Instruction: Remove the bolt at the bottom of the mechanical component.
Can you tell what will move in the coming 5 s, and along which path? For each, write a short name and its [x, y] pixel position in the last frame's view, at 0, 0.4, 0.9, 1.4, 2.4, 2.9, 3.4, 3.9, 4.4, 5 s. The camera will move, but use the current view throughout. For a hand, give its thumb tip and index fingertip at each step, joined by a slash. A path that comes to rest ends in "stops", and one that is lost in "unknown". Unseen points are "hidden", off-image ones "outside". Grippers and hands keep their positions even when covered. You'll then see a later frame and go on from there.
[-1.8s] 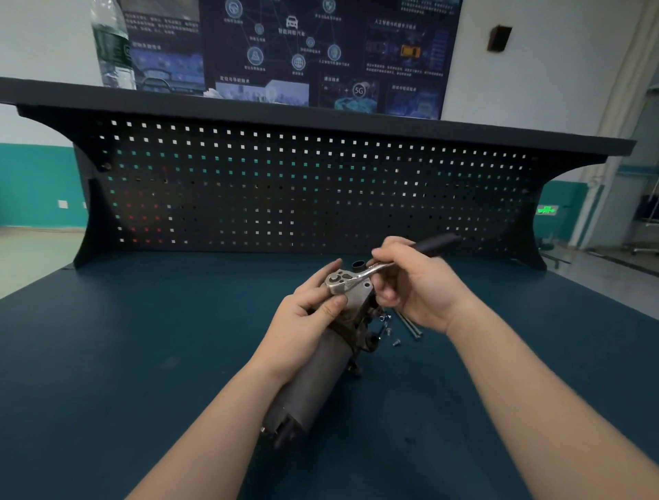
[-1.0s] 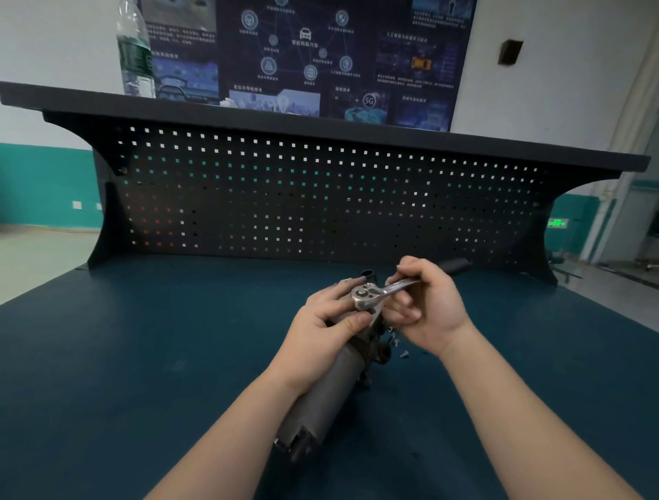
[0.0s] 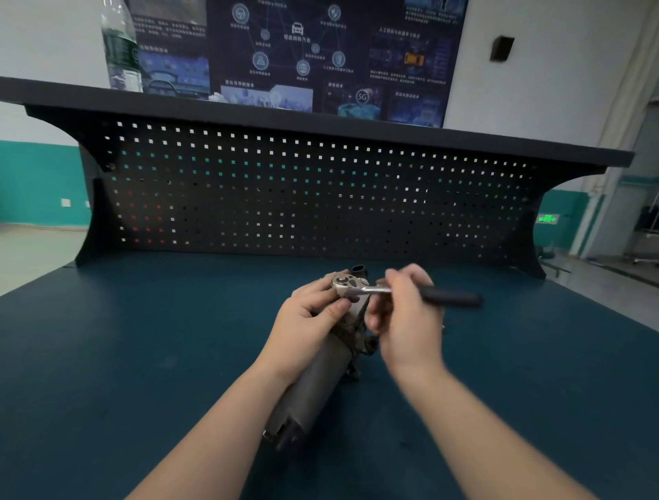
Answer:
ratchet wrench with black handle: [404, 293] [390, 268] [395, 272] [390, 267] [414, 298] [462, 264] [390, 316] [433, 341] [425, 347] [426, 336]
gray cylindrical mechanical component: [323, 362] [323, 363] [324, 365] [324, 365] [328, 364] [327, 363] [328, 369] [327, 364] [321, 361] [319, 383]
left hand: [347, 302]/[361, 285] [340, 296]/[358, 280] [347, 300]/[363, 284] [349, 299]/[361, 280] [357, 305]/[366, 285] [356, 317]/[359, 314] [347, 318]/[347, 309] [363, 335]/[367, 290] [369, 343]/[374, 278] [336, 318]/[282, 267]
right hand: [383, 271]/[392, 291] [364, 259]/[377, 277] [377, 260]/[388, 272] [369, 255]/[375, 269] [395, 275]/[405, 299] [448, 221]/[441, 254] [334, 312]/[356, 312] [411, 332]/[411, 330] [402, 334]/[408, 336] [413, 292]/[414, 318]

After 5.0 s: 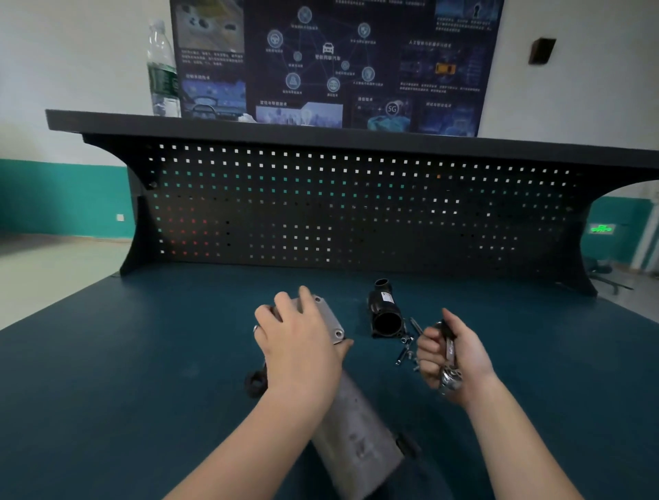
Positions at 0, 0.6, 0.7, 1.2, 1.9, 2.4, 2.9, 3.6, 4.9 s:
ratchet wrench with black handle: [450, 357] [432, 344] [429, 336] [429, 346] [409, 356] [403, 325] [374, 309] [398, 327] [375, 323]
gray cylindrical mechanical component: [333, 402] [328, 393] [326, 393] [341, 386] [331, 387] [337, 380] [338, 384] [330, 383] [331, 383]
left hand: [352, 334]/[299, 281] [338, 347]/[341, 296] [337, 344]/[334, 296] [350, 342]/[306, 284] [350, 385]/[315, 305] [352, 369]/[313, 317] [353, 366]/[315, 288] [340, 324]/[346, 327] [309, 308]/[337, 312]
right hand: [436, 309]/[436, 337] [430, 314]/[421, 329] [430, 307]/[424, 322] [430, 324]/[427, 334] [410, 337]/[400, 346] [399, 312]/[396, 318] [378, 299]/[371, 292] [408, 316]/[385, 323] [343, 321]/[342, 297]

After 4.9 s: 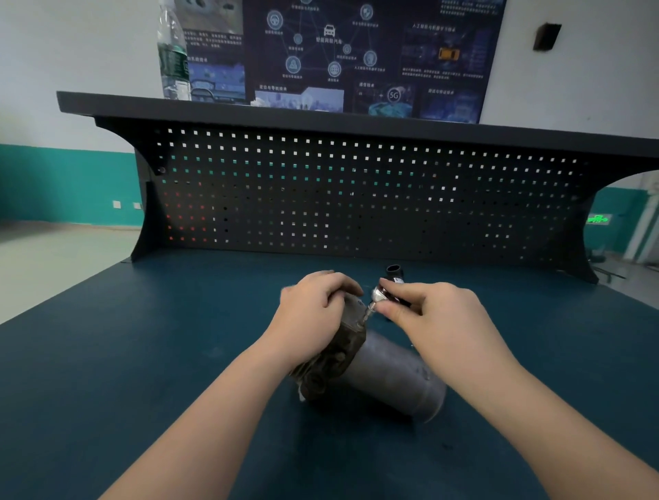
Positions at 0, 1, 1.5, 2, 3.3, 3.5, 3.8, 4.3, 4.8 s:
ratchet wrench with black handle: [407, 303] [441, 318] [428, 301] [442, 314] [432, 309] [419, 310] [438, 297] [430, 309] [428, 298]
gray cylindrical mechanical component: [362, 360] [360, 356] [362, 357] [361, 354] [361, 347] stops
left hand: [338, 290]/[367, 293] [384, 306]/[383, 319] [387, 303]/[388, 312] [382, 298]/[393, 305] [385, 293]/[385, 295] [380, 292]/[385, 298] [379, 287]/[382, 298] [383, 289]/[392, 295] [381, 288]/[382, 294]
right hand: [376, 301]/[372, 279] [449, 293]/[442, 313] [433, 287]/[431, 295] [438, 299]/[449, 323] [434, 302]/[445, 318] [413, 291]/[412, 319] [432, 286]/[445, 302] [420, 286]/[425, 315] [433, 287]/[430, 296]

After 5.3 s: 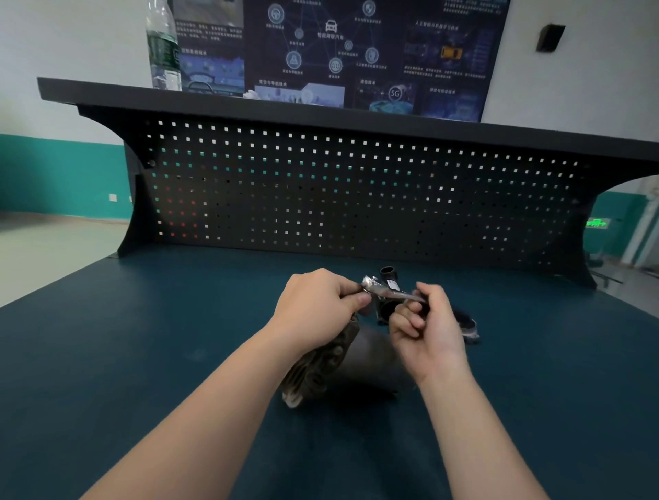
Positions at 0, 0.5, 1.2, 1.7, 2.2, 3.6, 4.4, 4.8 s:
ratchet wrench with black handle: [414, 299] [425, 297] [426, 305] [430, 308] [398, 312] [430, 311] [427, 307] [425, 310]
left hand: [366, 291]/[369, 307] [370, 292]/[368, 304] [367, 289]/[369, 304] [375, 302]/[363, 313] [366, 299]/[372, 310] [380, 330]/[342, 313] [368, 296]/[370, 314] [373, 299]/[382, 303]
right hand: [413, 284]/[418, 296] [418, 283]/[436, 302] [419, 293]/[436, 316] [415, 293]/[434, 317] [383, 287]/[385, 319] [422, 296]/[431, 316] [423, 293]/[424, 312] [428, 301]/[426, 307]

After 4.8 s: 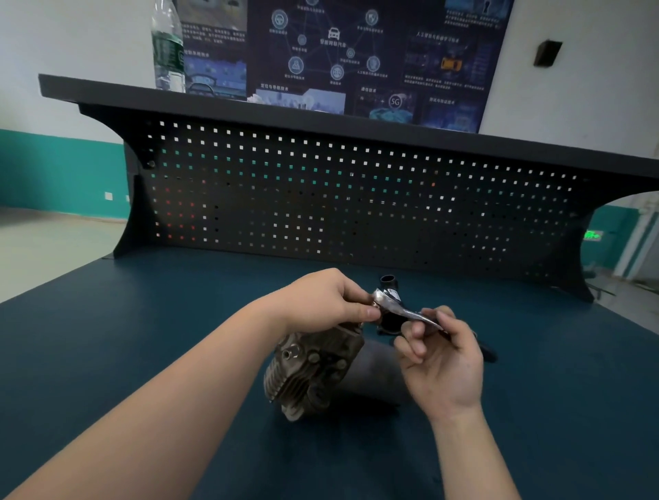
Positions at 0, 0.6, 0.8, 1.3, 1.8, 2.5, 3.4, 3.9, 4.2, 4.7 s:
ratchet wrench with black handle: [431, 324] [426, 324] [399, 348] [416, 341] [433, 323] [440, 329] [437, 327] [437, 336] [426, 321] [429, 318]
right hand: [434, 315]/[433, 321] [426, 316]/[425, 322] [392, 321]/[383, 345] [417, 308]/[404, 331] [424, 313]/[425, 322] [439, 311]/[441, 331] [426, 311]/[429, 322] [429, 309]/[427, 333] [417, 310]/[428, 326] [421, 304]/[428, 320]

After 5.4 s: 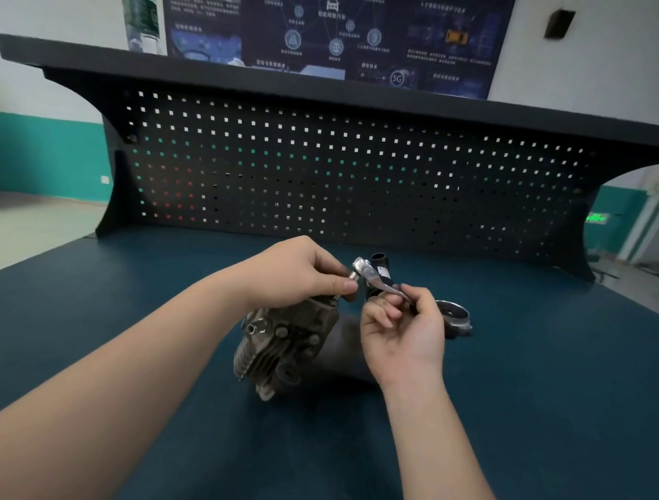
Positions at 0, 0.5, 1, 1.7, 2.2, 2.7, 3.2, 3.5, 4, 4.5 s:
ratchet wrench with black handle: [396, 292] [416, 296] [419, 303] [413, 296] [404, 313] [409, 296] [406, 295] [398, 293] [374, 298] [408, 295]
left hand: [357, 284]/[358, 292] [356, 284]/[359, 292] [358, 287]/[367, 286] [354, 280]/[360, 286] [358, 289]/[359, 292] [366, 280]/[349, 297] [370, 276]/[357, 303] [368, 282]/[349, 307] [367, 284]/[355, 306] [363, 283]/[349, 306]
right hand: [396, 283]/[404, 295] [403, 279]/[404, 291] [416, 273]/[408, 296] [402, 282]/[398, 288] [408, 282]/[391, 302] [401, 280]/[391, 281] [403, 276]/[405, 288] [405, 282]/[409, 295] [365, 269]/[375, 307] [405, 282]/[408, 298]

